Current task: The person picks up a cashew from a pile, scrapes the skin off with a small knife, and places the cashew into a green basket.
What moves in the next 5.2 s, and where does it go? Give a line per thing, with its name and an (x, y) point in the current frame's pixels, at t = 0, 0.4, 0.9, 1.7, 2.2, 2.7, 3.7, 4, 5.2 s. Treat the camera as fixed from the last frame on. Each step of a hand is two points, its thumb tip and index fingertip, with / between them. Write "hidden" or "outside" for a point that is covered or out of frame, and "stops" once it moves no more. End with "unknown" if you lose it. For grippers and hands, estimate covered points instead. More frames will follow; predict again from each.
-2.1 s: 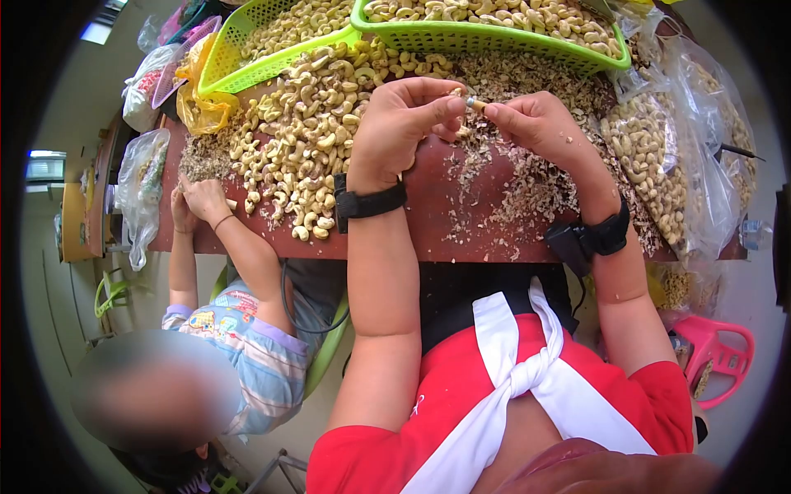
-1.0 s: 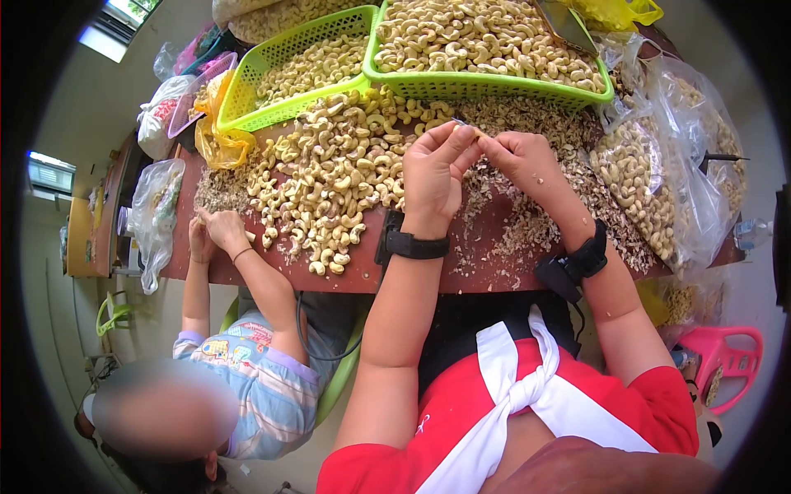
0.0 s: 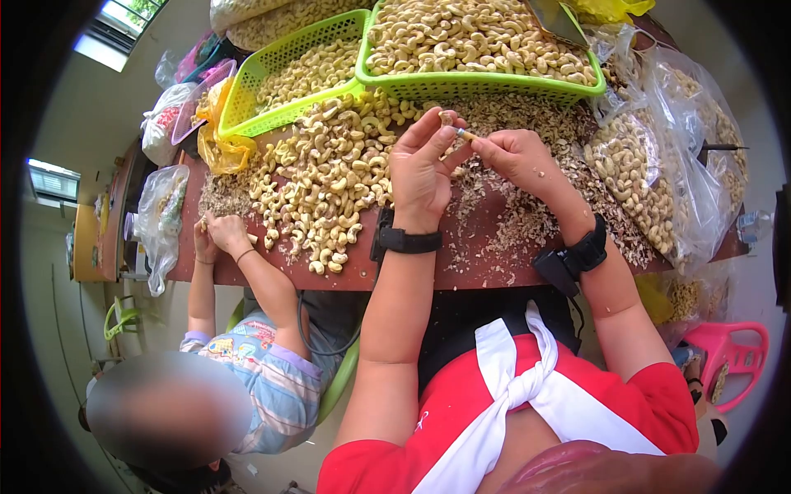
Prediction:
small knife with wooden handle: (466, 135) (467, 132) (467, 127) (478, 122) (475, 125) (479, 123) (469, 132) stops
right hand: (475, 145)/(488, 165) (476, 142)/(489, 161) (479, 139)/(494, 160) (487, 130)/(500, 158) (484, 132)/(496, 160) (487, 130)/(502, 162) (481, 141)/(497, 162) stops

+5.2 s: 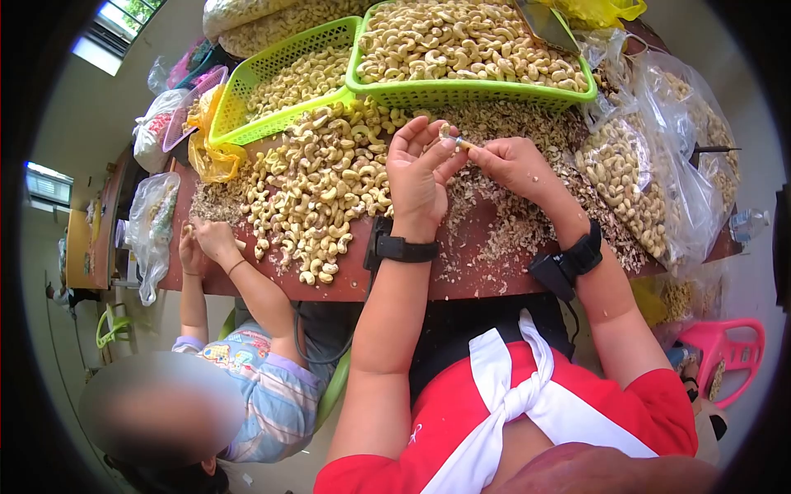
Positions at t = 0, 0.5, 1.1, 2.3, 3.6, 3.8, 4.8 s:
left hand: (449, 140)/(427, 120) (454, 143)/(433, 127) (433, 131)/(433, 139) (443, 141)/(435, 126) stops

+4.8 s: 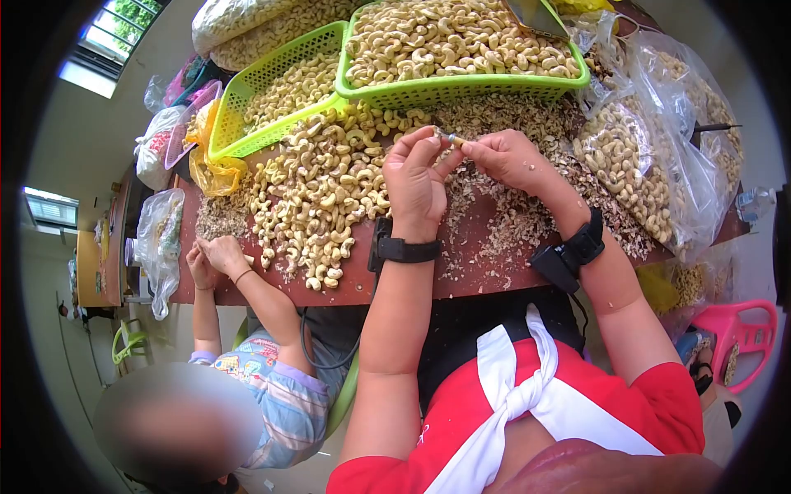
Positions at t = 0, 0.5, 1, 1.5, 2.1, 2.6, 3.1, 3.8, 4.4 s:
cashew nut: (438, 132) (437, 131) (439, 132) (440, 136) (441, 131) (440, 135) (435, 150) (436, 127) (437, 131)
left hand: (434, 139)/(429, 130) (434, 138)/(429, 130) (434, 140)/(430, 131) (433, 140)/(433, 132) (436, 135)/(432, 125) (433, 140)/(432, 134) (425, 149)/(426, 146) (433, 136)/(432, 123) (437, 140)/(430, 128)

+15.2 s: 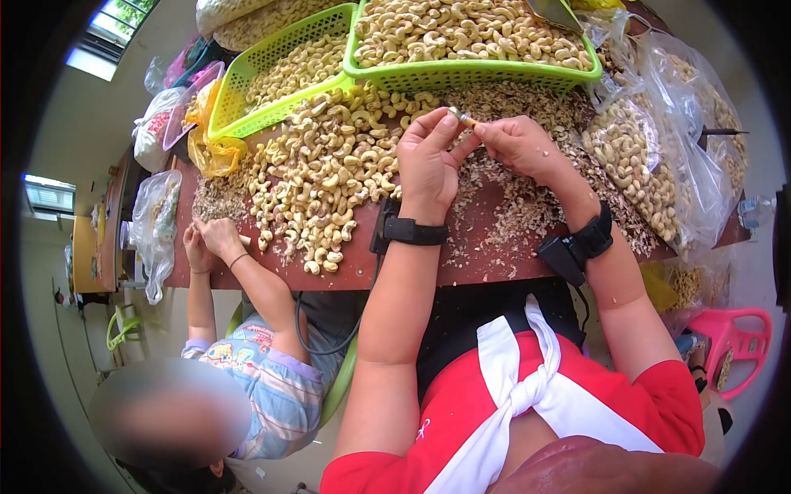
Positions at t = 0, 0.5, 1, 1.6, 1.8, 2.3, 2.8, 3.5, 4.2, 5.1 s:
small knife with wooden handle: (467, 120) (478, 112) (479, 112) (471, 115) (472, 118) (469, 121) (476, 112) (468, 118) (484, 108) (483, 108)
cashew nut: (454, 112) (443, 112) (450, 109) (454, 110) (455, 112) (453, 113) (450, 113) (451, 116) (441, 102) hidden
left hand: (448, 120)/(448, 112) (433, 116)/(436, 102) (444, 117)/(441, 102) (448, 117)/(451, 106) (449, 116)/(450, 106) (442, 116)/(444, 108) (443, 118)/(440, 111) (446, 121)/(439, 112) (439, 119)/(428, 104) (418, 121)/(415, 117)
right hand: (478, 125)/(494, 157) (486, 117)/(503, 151) (488, 118)/(505, 149) (483, 125)/(500, 154) (482, 125)/(501, 158) (478, 128)/(489, 160) (483, 122)/(499, 155) (477, 125)/(492, 153) (492, 114)/(512, 146) (491, 115)/(511, 145)

